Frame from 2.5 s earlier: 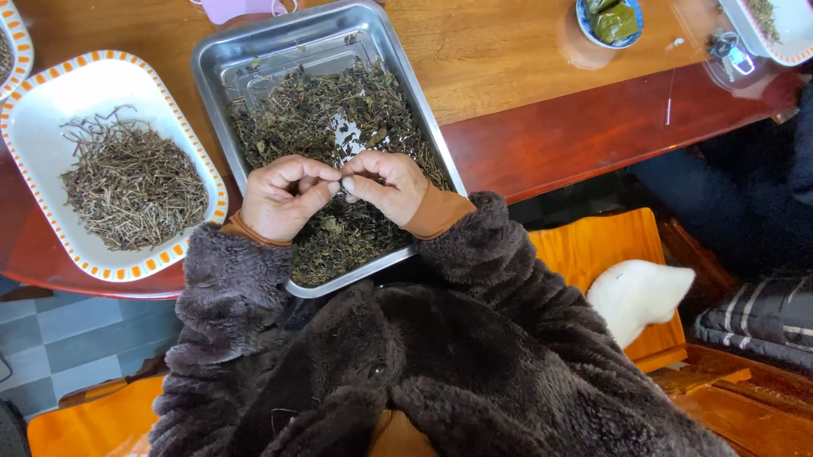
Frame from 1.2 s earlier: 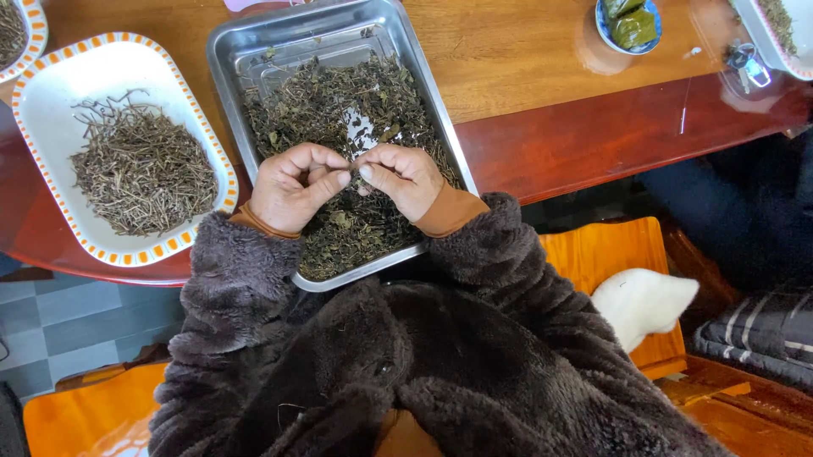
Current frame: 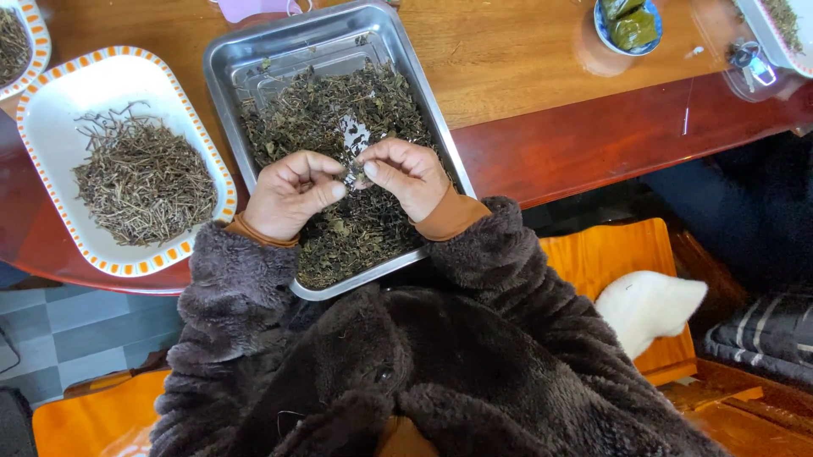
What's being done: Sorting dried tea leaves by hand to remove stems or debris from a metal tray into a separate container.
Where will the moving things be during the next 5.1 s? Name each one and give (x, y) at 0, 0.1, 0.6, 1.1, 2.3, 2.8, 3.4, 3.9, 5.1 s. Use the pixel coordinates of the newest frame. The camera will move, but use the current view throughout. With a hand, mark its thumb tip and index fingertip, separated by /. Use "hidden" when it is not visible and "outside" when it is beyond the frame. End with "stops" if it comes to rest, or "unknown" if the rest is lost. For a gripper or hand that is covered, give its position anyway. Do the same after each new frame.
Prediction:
left hand: (341, 184)/(336, 167) (348, 184)/(341, 167) (324, 163)/(324, 173) (317, 169)/(311, 180) (304, 161)/(317, 143) (312, 163)/(320, 153) (313, 163)/(319, 154) (313, 161)/(320, 153) (345, 189)/(340, 170)
right hand: (363, 164)/(352, 163) (360, 167)/(350, 167) (362, 167)/(349, 171) (367, 157)/(348, 164) (354, 186)/(357, 187) (356, 165)/(352, 167) (381, 160)/(373, 152) (335, 206)/(335, 207) (346, 165)/(342, 181)

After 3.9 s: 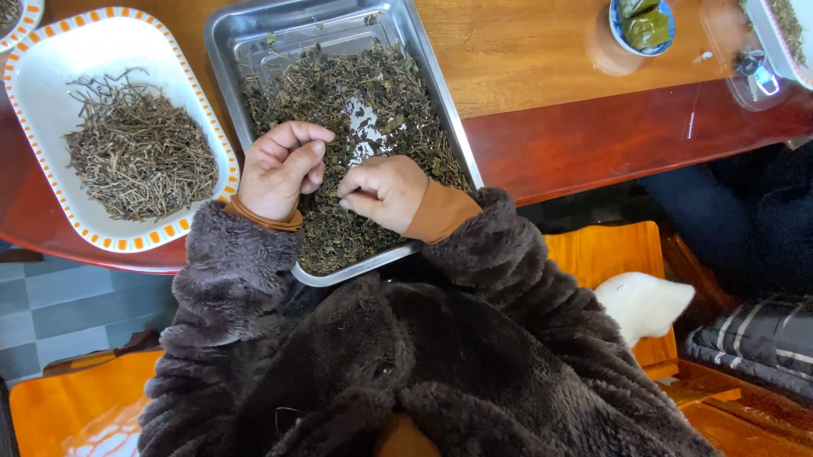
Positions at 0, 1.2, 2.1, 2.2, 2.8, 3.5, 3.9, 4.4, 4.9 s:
dried tea sprig: hidden hidden hidden (358, 179) (351, 158) (359, 167) hidden hidden hidden
left hand: (322, 143)/(330, 135) (354, 174)/(349, 154) (335, 153)/(329, 145) (336, 154)/(331, 146) (348, 164)/(342, 145) (342, 156)/(336, 147) stops
right hand: (343, 191)/(342, 192) (358, 148)/(353, 165) (366, 184)/(361, 180) (366, 185)/(362, 185) (362, 159)/(358, 168) (364, 169)/(365, 165) (375, 182)/(382, 174) (378, 144)/(371, 163) (370, 173)/(378, 142)

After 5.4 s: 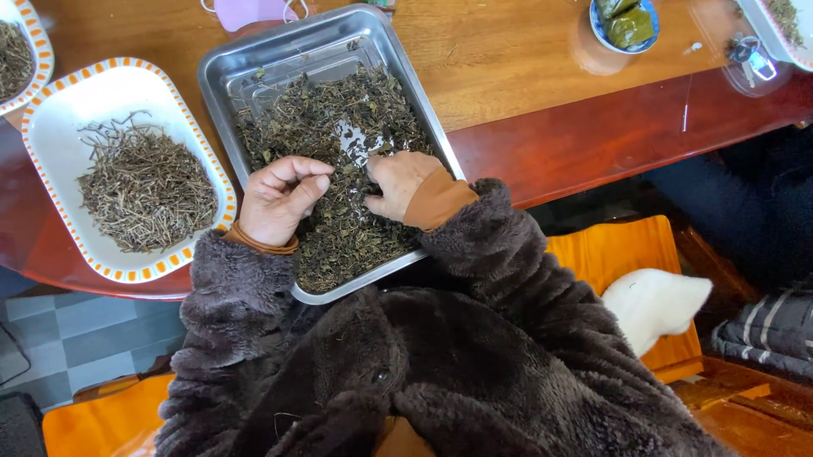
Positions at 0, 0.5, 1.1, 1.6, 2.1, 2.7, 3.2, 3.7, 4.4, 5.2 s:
left hand: (327, 178)/(327, 168) (326, 178)/(326, 167) (327, 179)/(326, 166) (325, 177)/(324, 166) (324, 177)/(323, 166) (325, 177)/(325, 168) (344, 195)/(336, 174) (318, 172)/(318, 175) (279, 159)/(289, 166) (285, 164)/(294, 156)
right hand: (364, 200)/(378, 182) (359, 201)/(364, 193) (351, 177)/(345, 174) (352, 169)/(349, 170) (393, 189)/(386, 193) (389, 180)/(393, 189) (357, 171)/(360, 192) (367, 160)/(367, 166) (381, 159)/(372, 159) (334, 200)/(329, 205)

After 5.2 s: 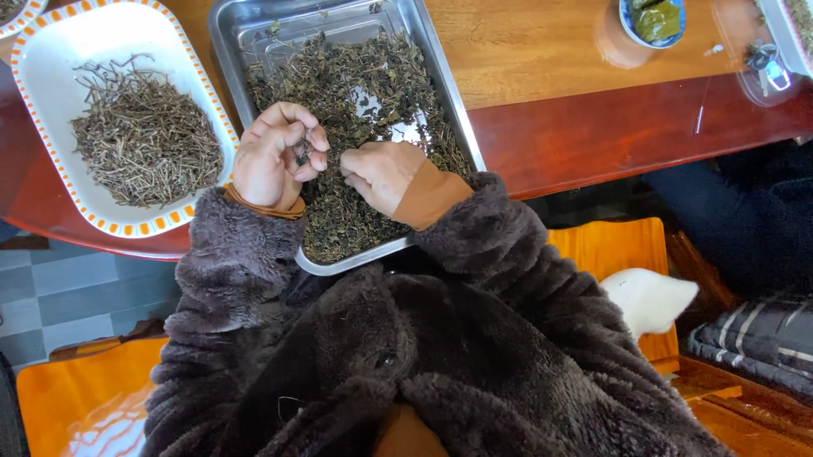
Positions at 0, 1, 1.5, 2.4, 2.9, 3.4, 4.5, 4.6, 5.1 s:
small bunch of tea stems: (301, 151) hidden hidden hidden hidden (315, 166) (310, 154) hidden hidden
dried tea sprig: hidden hidden hidden hidden hidden hidden (377, 135) (355, 150) hidden
left hand: (300, 127)/(311, 119) (357, 158)/(354, 156) (354, 162)/(349, 162) (353, 165)/(350, 166) (355, 170)/(351, 166) (324, 143)/(333, 144) (350, 154)/(348, 137) (361, 159)/(355, 137) (343, 143)/(340, 146)
right hand: (348, 170)/(342, 175) (362, 133)/(357, 145) (359, 137)/(351, 146) (356, 145)/(353, 151) (356, 149)/(351, 155) (428, 137)/(426, 141) (394, 134)/(389, 142) (363, 154)/(362, 162) (404, 125)/(405, 114)

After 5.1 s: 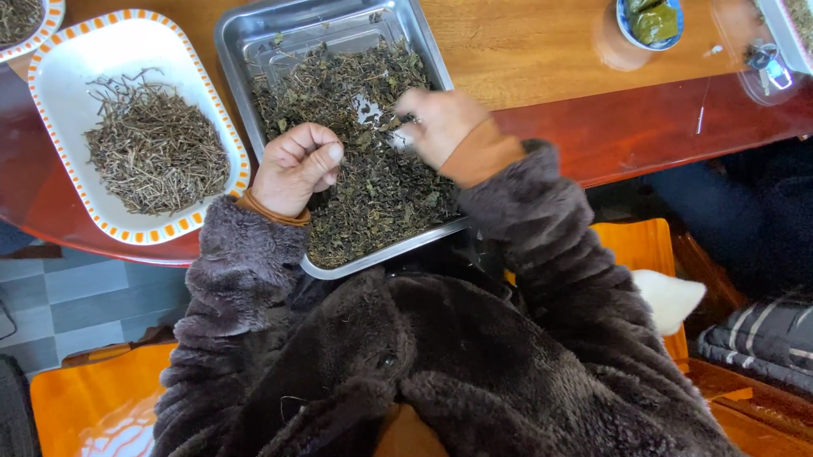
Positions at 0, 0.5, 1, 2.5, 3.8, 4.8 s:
left hand: (341, 148)/(338, 151) (333, 139)/(330, 145) (313, 128)/(310, 136) (316, 134)/(319, 125) (327, 130)/(332, 125) (304, 120)/(326, 138)
right hand: (400, 128)/(401, 118) (415, 146)/(408, 136) (397, 126)/(377, 111) (366, 153)/(356, 160) (365, 131)/(363, 132) (374, 121)/(364, 123)

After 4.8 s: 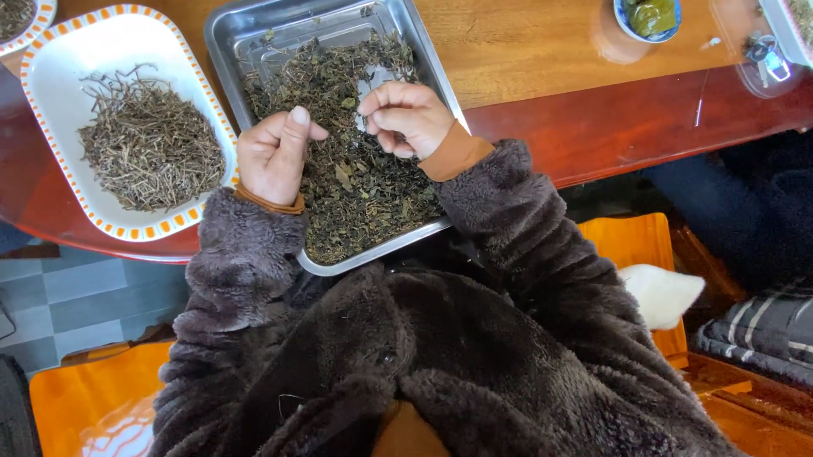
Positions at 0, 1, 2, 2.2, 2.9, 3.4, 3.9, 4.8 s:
left hand: (302, 113)/(325, 132) (299, 107)/(312, 107) (322, 118)/(322, 123) (348, 145)/(335, 126) (320, 124)/(315, 129) (309, 124)/(305, 130) (308, 128)/(304, 132) (320, 134)/(324, 124)
right hand: (373, 115)/(363, 116) (360, 119)/(360, 112) (351, 127)/(354, 144) (352, 128)/(359, 141) (368, 124)/(362, 113) (373, 162)/(377, 148) (376, 162)/(379, 153) (368, 137)/(360, 136)

